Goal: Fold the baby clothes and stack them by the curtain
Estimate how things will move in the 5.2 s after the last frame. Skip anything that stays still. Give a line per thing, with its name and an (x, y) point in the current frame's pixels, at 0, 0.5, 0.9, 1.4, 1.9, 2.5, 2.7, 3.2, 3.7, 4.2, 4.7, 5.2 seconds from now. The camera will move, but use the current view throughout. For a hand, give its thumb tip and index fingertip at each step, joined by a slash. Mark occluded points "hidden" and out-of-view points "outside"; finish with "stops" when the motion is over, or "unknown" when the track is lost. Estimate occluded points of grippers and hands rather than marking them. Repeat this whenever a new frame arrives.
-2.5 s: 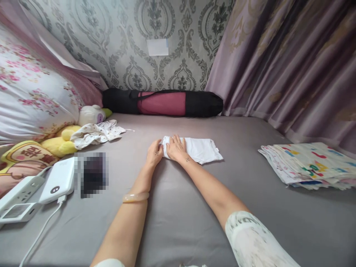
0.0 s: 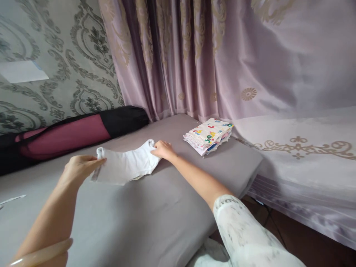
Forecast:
folded plain white baby garment: (126, 165) (182, 134) (203, 123) (209, 127) (206, 132) stops
right hand: (153, 152)/(154, 151) (200, 114)/(200, 114) (213, 107)/(214, 110) (219, 111)/(220, 109) (217, 122)/(220, 117) (216, 123)/(219, 121) (216, 123)/(220, 123) (207, 121)/(207, 121) (200, 126)/(201, 122) (193, 137)/(194, 131) (192, 138)/(194, 131) (168, 154)/(167, 148)

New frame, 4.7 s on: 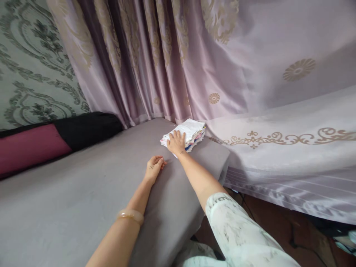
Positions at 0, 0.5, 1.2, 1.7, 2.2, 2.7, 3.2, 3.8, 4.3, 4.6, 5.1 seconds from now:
white printed long-sleeved baby shirt: hidden hidden hidden hidden outside outside outside (21, 201) (50, 180) (68, 178) (83, 194)
left hand: (166, 157)/(163, 157) (129, 169)/(126, 170) (49, 201)/(57, 195) outside unknown
right hand: (168, 140)/(170, 133) (145, 160)/(143, 153) (88, 189)/(88, 185) stops

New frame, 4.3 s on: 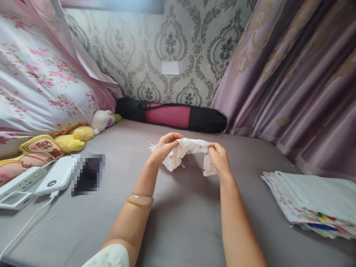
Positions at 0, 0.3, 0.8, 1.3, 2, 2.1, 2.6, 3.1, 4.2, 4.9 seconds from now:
white printed long-sleeved baby shirt: (188, 149) (202, 159) (194, 173) (195, 170) (199, 168) (199, 168) (197, 166) (194, 166) (195, 146) (199, 148)
left hand: (182, 142)/(182, 138) (188, 144)/(190, 143) (196, 158)/(195, 161) (191, 153)/(187, 159) (186, 165)/(186, 162) (186, 163)/(186, 162) (184, 153)/(182, 153) (179, 146)/(176, 145) (175, 115)/(170, 115) (178, 114)/(174, 117)
right hand: (209, 146)/(204, 145) (224, 154)/(225, 163) (206, 159)/(202, 158) (204, 155)/(205, 157) (213, 151)/(214, 154) (213, 151)/(214, 154) (214, 152)/(215, 155) (212, 155)/(212, 156) (230, 122)/(227, 125) (227, 122)/(225, 126)

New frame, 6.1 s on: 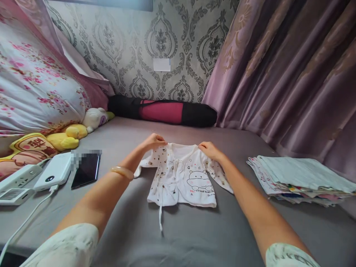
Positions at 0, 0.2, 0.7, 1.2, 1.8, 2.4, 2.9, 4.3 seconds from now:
white printed long-sleeved baby shirt: (181, 175) (181, 178) (181, 179) (180, 164) (181, 158) stops
left hand: (168, 143)/(165, 146) (167, 148)/(165, 150) (172, 148)/(170, 149) (173, 138)/(169, 139) (168, 135)/(164, 138) (152, 151)/(146, 150) (143, 137)/(141, 137) (175, 143)/(173, 138)
right hand: (200, 146)/(198, 150) (197, 150)/(195, 153) (194, 150)/(194, 152) (193, 142)/(194, 144) (202, 137)/(201, 142) (219, 163)/(222, 165) (227, 148)/(226, 148) (191, 147)/(192, 141)

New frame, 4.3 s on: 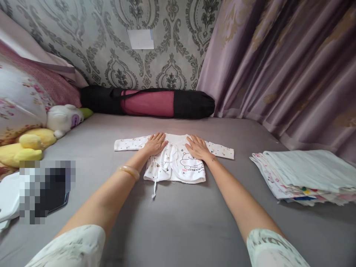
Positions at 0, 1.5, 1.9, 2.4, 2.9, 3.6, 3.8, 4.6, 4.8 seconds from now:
left hand: (167, 142)/(165, 135) (165, 173)/(167, 176) (171, 170)/(173, 172) (170, 177)/(169, 182) (151, 171)/(145, 173) (157, 152)/(156, 153) (166, 144)/(171, 143) (168, 142)/(172, 140) (171, 144)/(170, 145)
right hand: (186, 145)/(187, 137) (176, 159)/(176, 160) (174, 158)/(173, 159) (171, 167)/(172, 174) (170, 175)/(168, 173) stops

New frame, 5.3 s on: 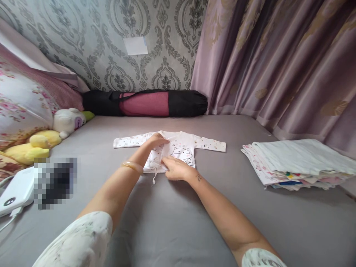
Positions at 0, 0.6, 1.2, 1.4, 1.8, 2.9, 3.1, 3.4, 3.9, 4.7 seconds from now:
left hand: (169, 143)/(165, 144) (169, 142)/(167, 140) (193, 171)/(192, 172) (190, 166)/(191, 168) (188, 165)/(189, 166) (152, 170)/(151, 163) (147, 172)/(147, 164) (141, 169)/(146, 168) (143, 161)/(143, 165) (162, 152)/(162, 151)
right hand: (170, 172)/(164, 169) (177, 155)/(174, 159) (197, 149)/(192, 147) (196, 149)/(192, 147) (196, 147)/(192, 146) (173, 155)/(177, 146) (173, 155)/(177, 146) (173, 155)/(177, 146) (167, 156)/(169, 146) (168, 148)/(166, 143)

